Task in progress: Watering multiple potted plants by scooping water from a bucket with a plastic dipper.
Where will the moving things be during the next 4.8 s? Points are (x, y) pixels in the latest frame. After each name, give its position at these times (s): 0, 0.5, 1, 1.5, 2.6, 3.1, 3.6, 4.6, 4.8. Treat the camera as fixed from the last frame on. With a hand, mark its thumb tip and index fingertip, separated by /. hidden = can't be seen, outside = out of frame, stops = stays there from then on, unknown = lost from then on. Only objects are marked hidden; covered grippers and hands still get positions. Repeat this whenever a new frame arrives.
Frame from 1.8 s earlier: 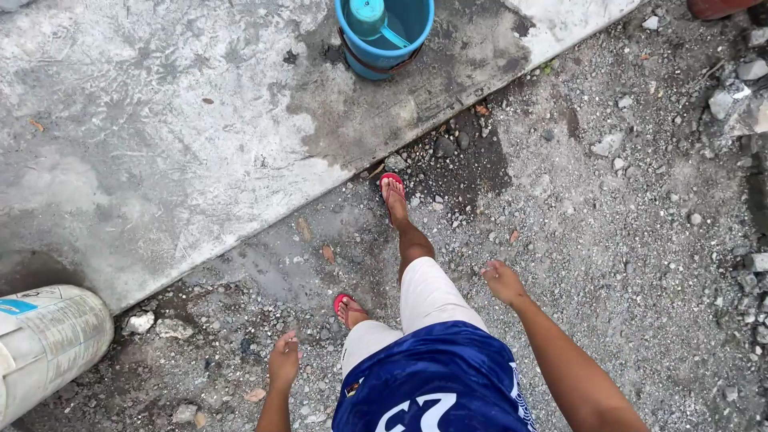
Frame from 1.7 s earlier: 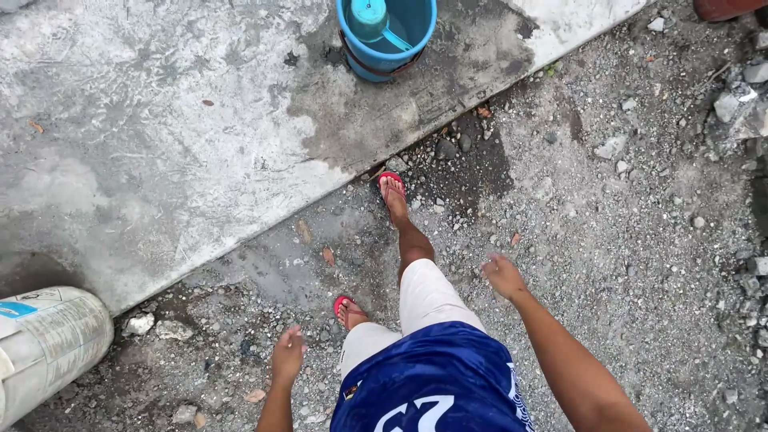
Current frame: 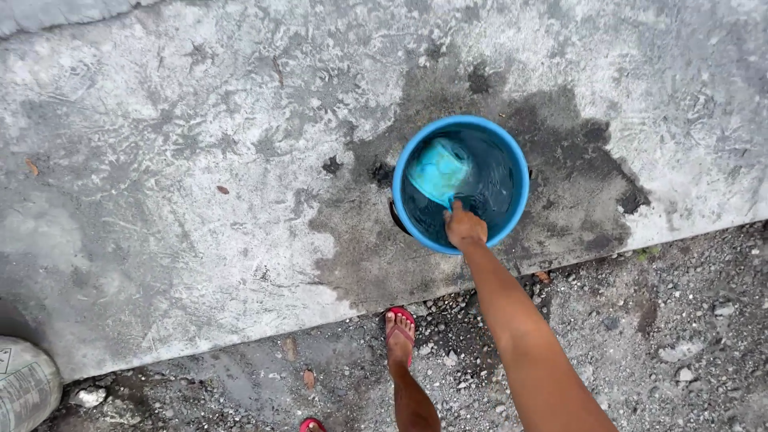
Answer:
turquoise plastic dipper: (439, 172) (470, 208) (369, 327) outside hidden hidden hidden outside outside
right hand: (446, 211)/(458, 204) (480, 223)/(481, 248) (432, 285)/(451, 312) outside unknown

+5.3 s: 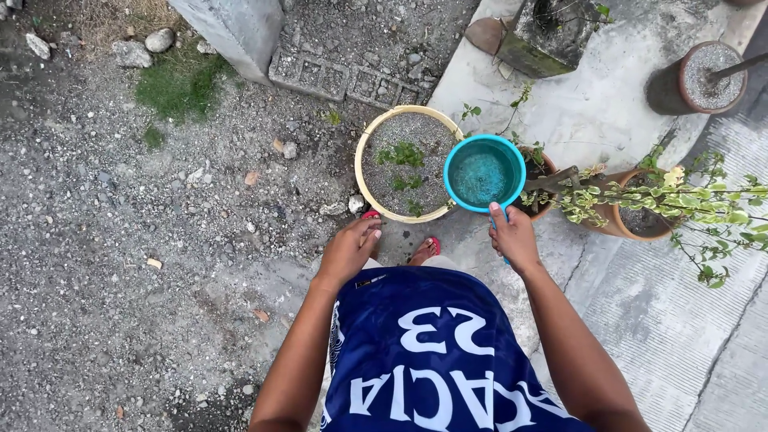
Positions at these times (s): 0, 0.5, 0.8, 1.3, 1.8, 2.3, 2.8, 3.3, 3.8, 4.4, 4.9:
turquoise plastic dipper: (485, 175) (476, 162) (474, 156) (470, 143) (471, 136) (474, 138) (480, 140) (493, 153) (501, 173) (498, 187) (468, 176)
left hand: (378, 233)/(382, 221) (369, 229)/(373, 219) (369, 233)/(373, 221) (387, 229)/(386, 210) (408, 190)/(404, 162) (407, 194)/(400, 171) (401, 210)/(403, 197) (400, 234)/(402, 221) (397, 235)/(398, 221) (397, 242)/(399, 229) (417, 236)/(413, 198)
right hand: (495, 204)/(491, 222) (486, 192)/(483, 210) (485, 185)/(482, 204) (483, 174)/(480, 193) (483, 169)/(480, 187) (487, 170)/(486, 191) (492, 175)/(496, 199) (508, 186)/(506, 206) (517, 205)/(518, 227) (516, 218)/(516, 239) (491, 207)/(500, 226)

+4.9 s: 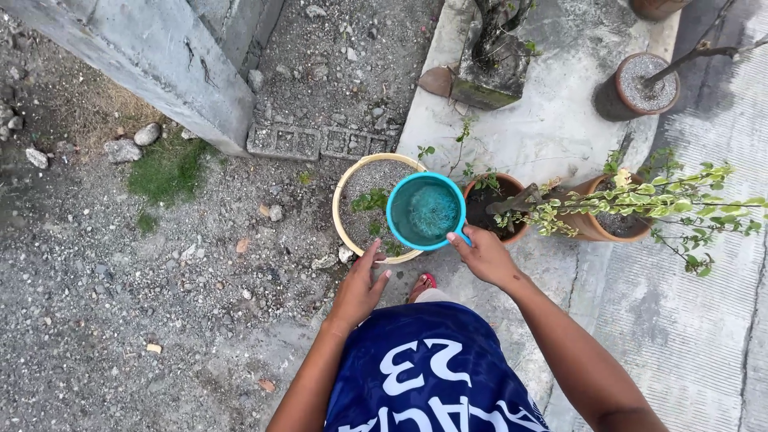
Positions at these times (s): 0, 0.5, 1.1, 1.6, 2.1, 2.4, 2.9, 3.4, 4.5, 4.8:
turquoise plastic dipper: (426, 211) (399, 207) (380, 193) (372, 180) (377, 160) (392, 150) (425, 148) (450, 162) (442, 197) (436, 197)
left hand: (386, 276)/(376, 241) (377, 267)/(366, 231) (372, 265)/(363, 230) (369, 277)/(367, 264) (366, 278)/(366, 265) (367, 279)/(366, 266) (372, 276)/(371, 263) (378, 276)/(377, 263) stops
right hand: (453, 236)/(465, 252) (428, 227)/(443, 243) (411, 218)/(427, 227) (404, 204)/(419, 212) (405, 185)/(417, 196) (420, 180)/(432, 192) (453, 178)/(461, 193) (475, 193)/(485, 212) (470, 227)/(484, 241) (464, 227)/(478, 241)

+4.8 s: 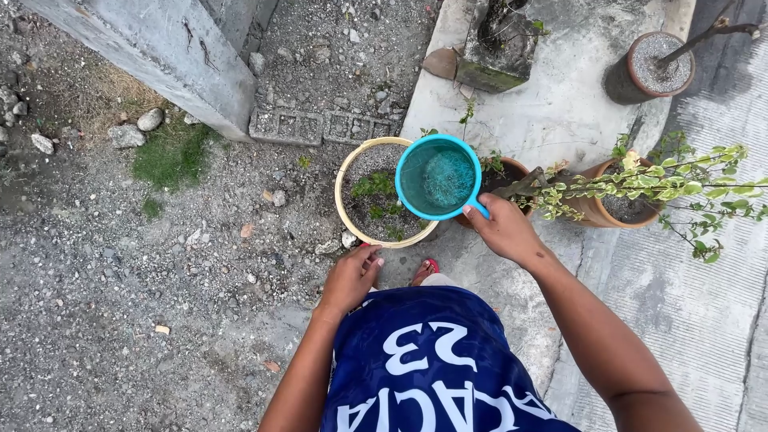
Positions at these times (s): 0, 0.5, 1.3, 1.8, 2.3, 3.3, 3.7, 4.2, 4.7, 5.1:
turquoise plastic dipper: (438, 178) (443, 179) (470, 226) (522, 264) (583, 297) (731, 234) (738, 230) (729, 202) (721, 202) (720, 213)
left hand: (380, 263)/(381, 249) (379, 264)/(382, 250) (407, 254)/(412, 248) (478, 281)/(473, 269) (583, 323)/(583, 343) (711, 251)/(705, 270) (727, 243)/(715, 259) (727, 219)/(718, 235) (720, 222)/(717, 237) (719, 231)/(711, 247)
right hand: (466, 209)/(481, 223) (470, 209)/(481, 225) (473, 267)/(473, 279) (515, 304)/(510, 319) (596, 340)/(588, 353) outside (690, 220)/(682, 230) (733, 176)/(750, 189) (747, 179)/(741, 178) (692, 204)/(699, 215)

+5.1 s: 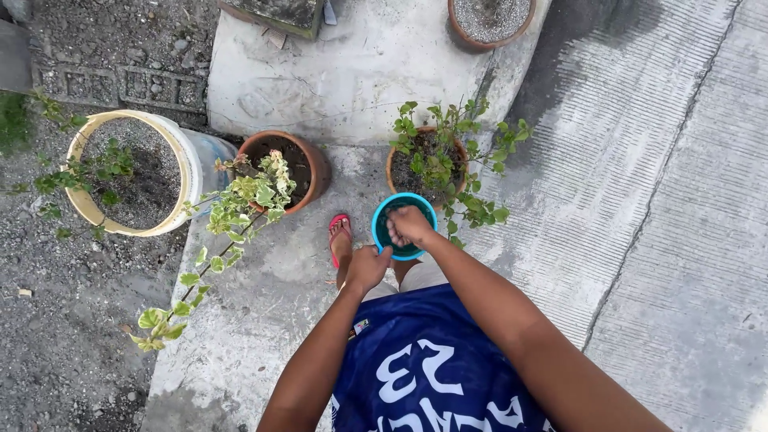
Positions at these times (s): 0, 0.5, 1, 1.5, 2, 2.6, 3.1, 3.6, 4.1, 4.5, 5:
turquoise plastic dipper: (403, 227) (399, 233) (397, 249) (407, 241) (398, 236) (370, 243) (344, 237) (335, 235) (339, 188) (331, 165) (352, 157)
left hand: (388, 251)/(387, 266) (383, 258)/(383, 273) (383, 275)/(384, 293) (393, 266)/(392, 284) (384, 262)/(385, 278) (367, 267)/(376, 284) (345, 273)/(362, 285) (276, 320)/(292, 336) (224, 343)/(234, 352) (220, 352)/(231, 357) (221, 271)/(202, 246)
right hand: (388, 212)/(392, 225) (431, 178)/(452, 198) (456, 199)/(450, 209) (393, 227)/(393, 242) (437, 177)/(456, 199) (410, 228)/(414, 232) (339, 261)/(353, 280) (336, 261)/(337, 272) (345, 218)/(344, 234) (338, 200)/(345, 228) (352, 186)/(354, 208)

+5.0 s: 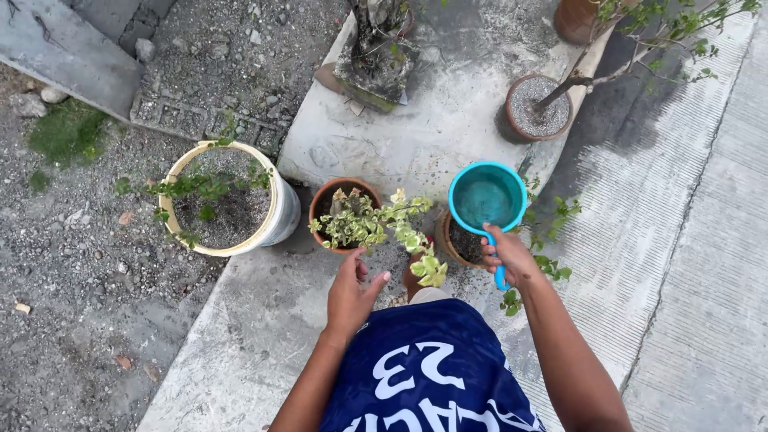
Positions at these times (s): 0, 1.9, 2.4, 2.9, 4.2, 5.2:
turquoise plastic dipper: (487, 200) outside outside outside outside outside
right hand: (483, 223)/(481, 242) outside outside outside outside outside

